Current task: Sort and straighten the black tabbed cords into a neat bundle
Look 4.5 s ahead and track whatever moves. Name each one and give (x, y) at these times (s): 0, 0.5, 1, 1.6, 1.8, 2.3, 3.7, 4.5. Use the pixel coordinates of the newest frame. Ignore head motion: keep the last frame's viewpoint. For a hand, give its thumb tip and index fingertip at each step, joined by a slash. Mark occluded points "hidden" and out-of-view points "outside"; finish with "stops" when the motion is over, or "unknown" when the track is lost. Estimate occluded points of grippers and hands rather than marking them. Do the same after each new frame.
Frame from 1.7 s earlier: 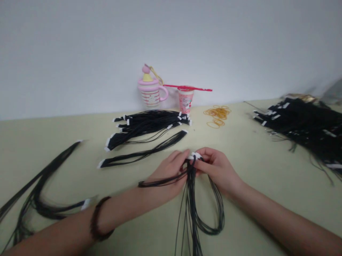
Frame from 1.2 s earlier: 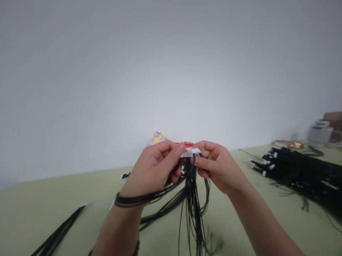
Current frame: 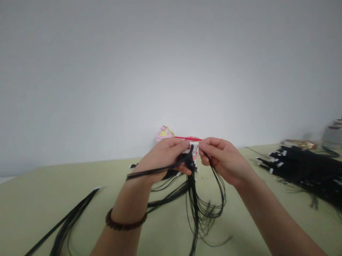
black cord bundle with white tabs: (192, 175) (199, 174) (197, 170) (195, 172) (195, 173) (198, 171) (198, 173) (199, 171)
left hand: (195, 146)/(195, 154) (204, 147)/(202, 160) (193, 134)/(194, 145) (190, 140)/(202, 149) (195, 150)/(201, 155) (191, 144)/(194, 146) (196, 147)/(197, 156) (190, 140)/(191, 150)
right hand: (198, 145)/(200, 150) (197, 147)/(199, 150) (193, 151)/(195, 142) (201, 144)/(198, 144) (199, 146)/(198, 146) (193, 148)/(194, 147) (199, 146)/(195, 144) (195, 153)/(195, 158)

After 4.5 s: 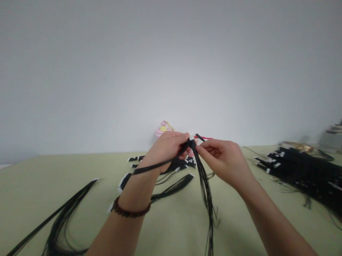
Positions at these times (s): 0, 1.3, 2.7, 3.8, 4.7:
black cord bundle with white tabs: (200, 166) (186, 150) (194, 149) (193, 147) (193, 150)
left hand: (192, 136)/(193, 145) (185, 126)/(183, 138) (190, 126)/(188, 139) (185, 125)/(183, 139) (186, 124)/(183, 139)
right hand: (197, 149)/(196, 154) (190, 162)/(193, 162) (195, 140)/(190, 145) (289, 112)/(281, 109) (204, 145)/(204, 153)

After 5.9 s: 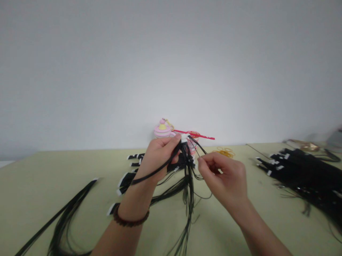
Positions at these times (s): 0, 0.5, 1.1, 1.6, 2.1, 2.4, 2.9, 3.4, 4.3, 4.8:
black cord bundle with white tabs: (189, 166) (189, 167) (190, 168) (191, 170) (193, 172) (193, 173) (180, 164) (179, 165) (182, 167) (192, 171)
left hand: (183, 135)/(178, 153) (185, 136)/(181, 152) (187, 137)/(181, 153) (191, 140)/(186, 156) (196, 144)/(186, 160) (194, 144)/(188, 161) (174, 131)/(170, 146) (177, 130)/(173, 146) (179, 131)/(176, 150) (189, 138)/(186, 159)
right hand: (202, 161)/(202, 170) (202, 160)/(202, 169) (203, 158)/(203, 168) (201, 155)/(200, 158) (201, 155)/(199, 161) (201, 155)/(198, 160) (207, 161)/(198, 165) (198, 173)/(196, 155) (200, 179)/(190, 185) (197, 164)/(194, 178)

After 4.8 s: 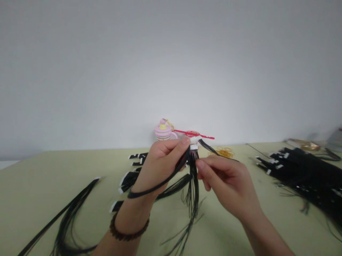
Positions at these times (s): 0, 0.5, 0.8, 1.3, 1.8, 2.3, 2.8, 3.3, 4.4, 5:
black cord bundle with white tabs: (193, 171) (192, 173) (191, 172) (187, 169) (185, 167) (188, 169) (188, 170) (188, 170) (190, 175) (191, 176)
left hand: (190, 139)/(187, 160) (193, 144)/(182, 163) (190, 142)/(181, 161) (184, 136)/(178, 155) (182, 134)/(177, 151) (187, 136)/(180, 154) (188, 137)/(180, 157) (187, 138)/(182, 157) (194, 145)/(185, 163) (195, 148)/(185, 165)

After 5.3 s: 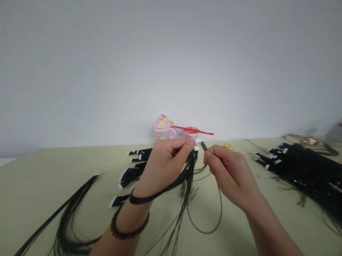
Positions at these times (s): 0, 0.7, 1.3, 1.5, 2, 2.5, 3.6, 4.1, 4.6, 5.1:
black cord bundle with white tabs: (191, 173) (192, 175) (183, 170) (182, 172) (182, 174) (182, 170) (179, 163) (188, 166) stops
left hand: (194, 144)/(185, 162) (198, 147)/(188, 166) (182, 137)/(175, 156) (180, 138)/(172, 159) (180, 141)/(173, 163) unknown
right hand: (206, 152)/(209, 168) (208, 154)/(209, 166) (231, 162)/(224, 163) (239, 167)/(239, 185) (244, 168)/(250, 187) (246, 184)/(256, 195) (193, 175)/(184, 174) (193, 166)/(205, 167) (196, 163)/(203, 168) (196, 169)/(197, 172)

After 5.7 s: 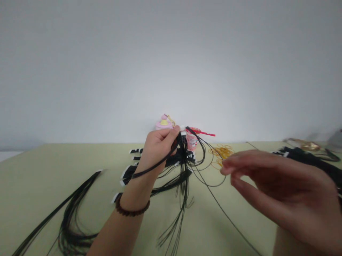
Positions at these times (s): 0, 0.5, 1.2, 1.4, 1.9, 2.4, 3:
black cord bundle with white tabs: (184, 160) (175, 160) (182, 161) (185, 161) (189, 162) stops
left hand: (181, 128)/(177, 146) (179, 127)/(179, 136) (184, 131)/(188, 133) (183, 129)/(187, 134) (192, 130)/(192, 142) (191, 132)/(193, 144) (191, 131)/(194, 141)
right hand: (232, 180)/(232, 165) (207, 154)/(202, 143) (203, 154)/(197, 148) (202, 154)/(196, 147) (192, 158)/(194, 155) (195, 155)/(200, 152) (204, 163)/(203, 157)

